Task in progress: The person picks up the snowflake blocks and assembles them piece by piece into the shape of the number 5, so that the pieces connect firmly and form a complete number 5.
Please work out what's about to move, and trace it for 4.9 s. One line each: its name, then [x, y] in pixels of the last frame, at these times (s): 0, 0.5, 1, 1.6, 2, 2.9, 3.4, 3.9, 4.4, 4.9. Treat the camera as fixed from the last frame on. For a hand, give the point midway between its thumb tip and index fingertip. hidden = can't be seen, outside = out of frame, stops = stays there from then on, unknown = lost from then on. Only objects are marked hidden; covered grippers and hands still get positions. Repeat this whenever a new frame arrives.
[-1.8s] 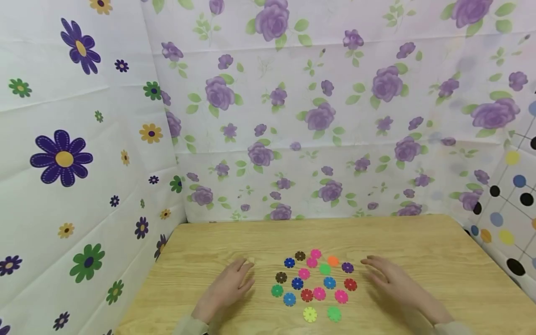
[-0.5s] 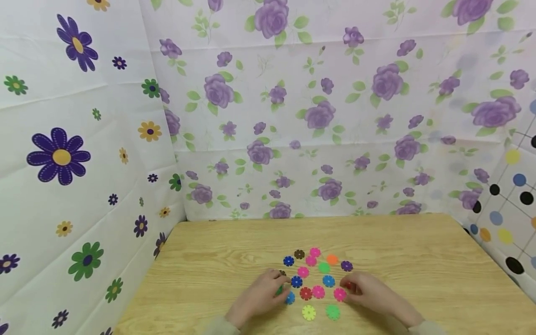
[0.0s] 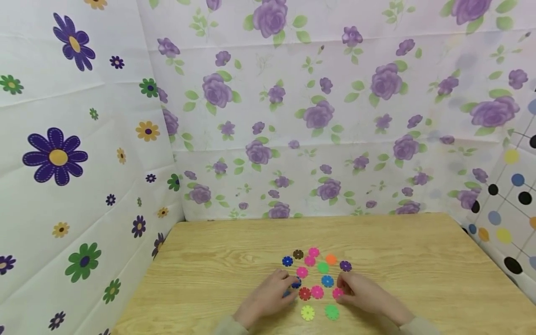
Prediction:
pink snowflake block: [317, 292] [317, 292] [317, 292] [319, 293] [317, 287] [311, 278] [310, 277] [312, 281] [313, 281] [310, 286]
pink snowflake block: [338, 293] [341, 294] [338, 293] [335, 290] [332, 284] [320, 276] [318, 275] [318, 279] [320, 278] [316, 282]
left hand: [296, 284] [307, 287] [314, 291] [315, 290] [317, 287] [309, 276] stops
right hand: [331, 290] [332, 292] [330, 290] [327, 286] [326, 282] [316, 274] [315, 274] [316, 278] stops

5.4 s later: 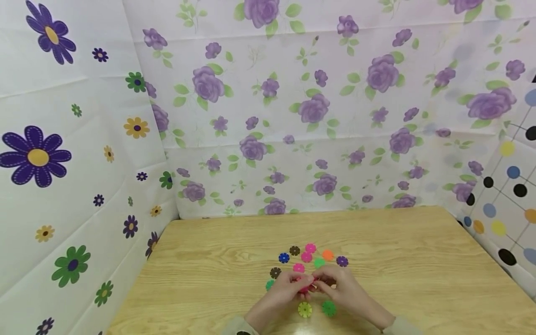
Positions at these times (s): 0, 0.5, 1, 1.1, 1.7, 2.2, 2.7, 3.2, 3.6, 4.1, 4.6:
pink snowflake block: [304, 286] [303, 286] [285, 282] [284, 283] [283, 289] [282, 291] [285, 292] [287, 295] [290, 298] [287, 299] [283, 284]
pink snowflake block: [311, 283] [310, 282] [292, 281] [290, 282] hidden hidden hidden hidden hidden hidden [292, 282]
left hand: [311, 277] [308, 277] [295, 273] [293, 272] [292, 276] [291, 281] [292, 283] [296, 287] [294, 290] [298, 286] [290, 281]
right hand: [307, 279] [306, 279] [310, 281] [309, 282] [295, 287] [299, 279] [298, 273] [298, 277] [298, 279] [296, 280] [298, 274]

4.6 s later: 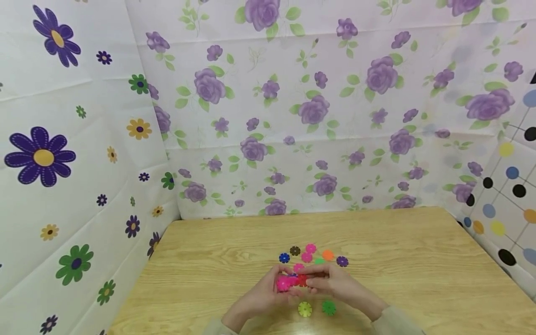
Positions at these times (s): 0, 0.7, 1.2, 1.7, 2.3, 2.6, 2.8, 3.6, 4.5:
pink snowflake block: [283, 284] [286, 286] [289, 289] [283, 282] [265, 279] [263, 280] [264, 280] [267, 281] [268, 278]
pink snowflake block: [292, 281] [296, 280] [297, 284] [293, 280] [275, 276] [273, 276] [273, 277] [276, 277] [278, 274]
red snowflake block: [302, 281] [307, 282] [309, 285] [304, 282] [284, 276] [281, 277] [281, 279] [285, 279] [286, 276]
left hand: [290, 281] [296, 285] [296, 287] [301, 277] [283, 271] [278, 273] [279, 274] [283, 273] [284, 269]
right hand: [298, 273] [306, 278] [305, 278] [300, 276] [293, 266] [293, 264] [297, 262] [293, 264] [297, 267]

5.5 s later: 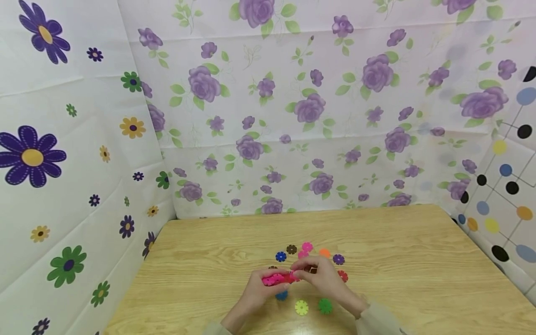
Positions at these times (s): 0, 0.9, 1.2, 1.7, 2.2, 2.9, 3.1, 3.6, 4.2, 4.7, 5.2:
yellow snowflake block: [301, 307] [301, 307] [301, 307] [301, 307] [301, 307] [301, 307] [301, 307] [301, 307] [301, 307] [302, 304] [307, 282]
right hand: [288, 268] [295, 272] [296, 274] [296, 274] [297, 272] [295, 267] [295, 264] [297, 277] [294, 304] [297, 298] [302, 276]

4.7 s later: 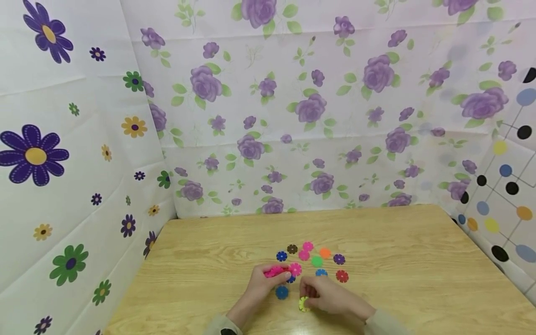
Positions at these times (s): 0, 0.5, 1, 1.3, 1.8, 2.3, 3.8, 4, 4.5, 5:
pink snowflake block: [270, 274] [271, 274] [272, 275] [272, 276] [274, 279] [276, 283] [277, 286] [276, 286] [276, 280] [281, 281]
pink snowflake block: [277, 270] [278, 271] [279, 271] [279, 272] [281, 276] [284, 280] [285, 284] [284, 284] [284, 279] [288, 276]
red snowflake block: [286, 269] [286, 271] [287, 271] [288, 272] [290, 276] [293, 281] [294, 284] [293, 284] [292, 279] [296, 273]
pink snowflake block: [295, 269] [296, 271] [296, 271] [297, 273] [300, 275] [302, 281] [303, 283] [302, 284] [302, 278] [304, 271]
yellow snowflake block: [303, 303] [308, 281] [308, 271] [310, 272] [310, 274] [312, 279] [312, 282] [312, 282] [311, 277] [313, 268]
left hand: [286, 266] [287, 267] [287, 269] [288, 269] [291, 272] [293, 277] [295, 280] [294, 280] [293, 275] [284, 263]
right hand: [298, 298] [303, 275] [305, 265] [305, 265] [305, 267] [309, 276] [307, 278] [307, 278] [305, 274] [307, 263]

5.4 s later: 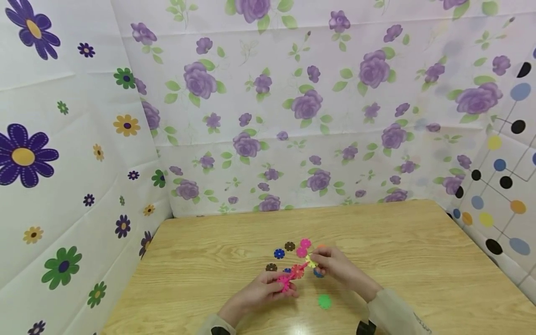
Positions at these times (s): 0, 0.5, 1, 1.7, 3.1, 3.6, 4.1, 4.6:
pink snowflake block: [285, 283] [282, 282] [275, 275] [278, 279] [292, 291] [294, 289] [294, 290] [297, 281]
pink snowflake block: [291, 276] [289, 274] [275, 265] [274, 272] [290, 281] [291, 278] [293, 278] [293, 270]
red snowflake block: [297, 272] [293, 266] [274, 256] [269, 263] [289, 271] [289, 269] [290, 268] [290, 260]
pink snowflake block: [304, 265] [300, 259] [274, 247] [264, 255] [287, 261] [286, 261] [289, 258] [287, 249]
yellow snowflake block: [311, 261] [306, 253] [274, 238] [259, 248] [285, 252] [284, 253] [287, 248] [286, 240]
light green snowflake block: [324, 301] [324, 301] [324, 301] [324, 303] [309, 288] [306, 286] [304, 287] [304, 277]
left hand: [287, 276] [283, 272] [277, 265] [281, 275] [292, 281] [291, 278] [289, 275] [295, 269]
right hand: [305, 255] [305, 255] [309, 270] [319, 300] [303, 284] [300, 283] [301, 286] [302, 278]

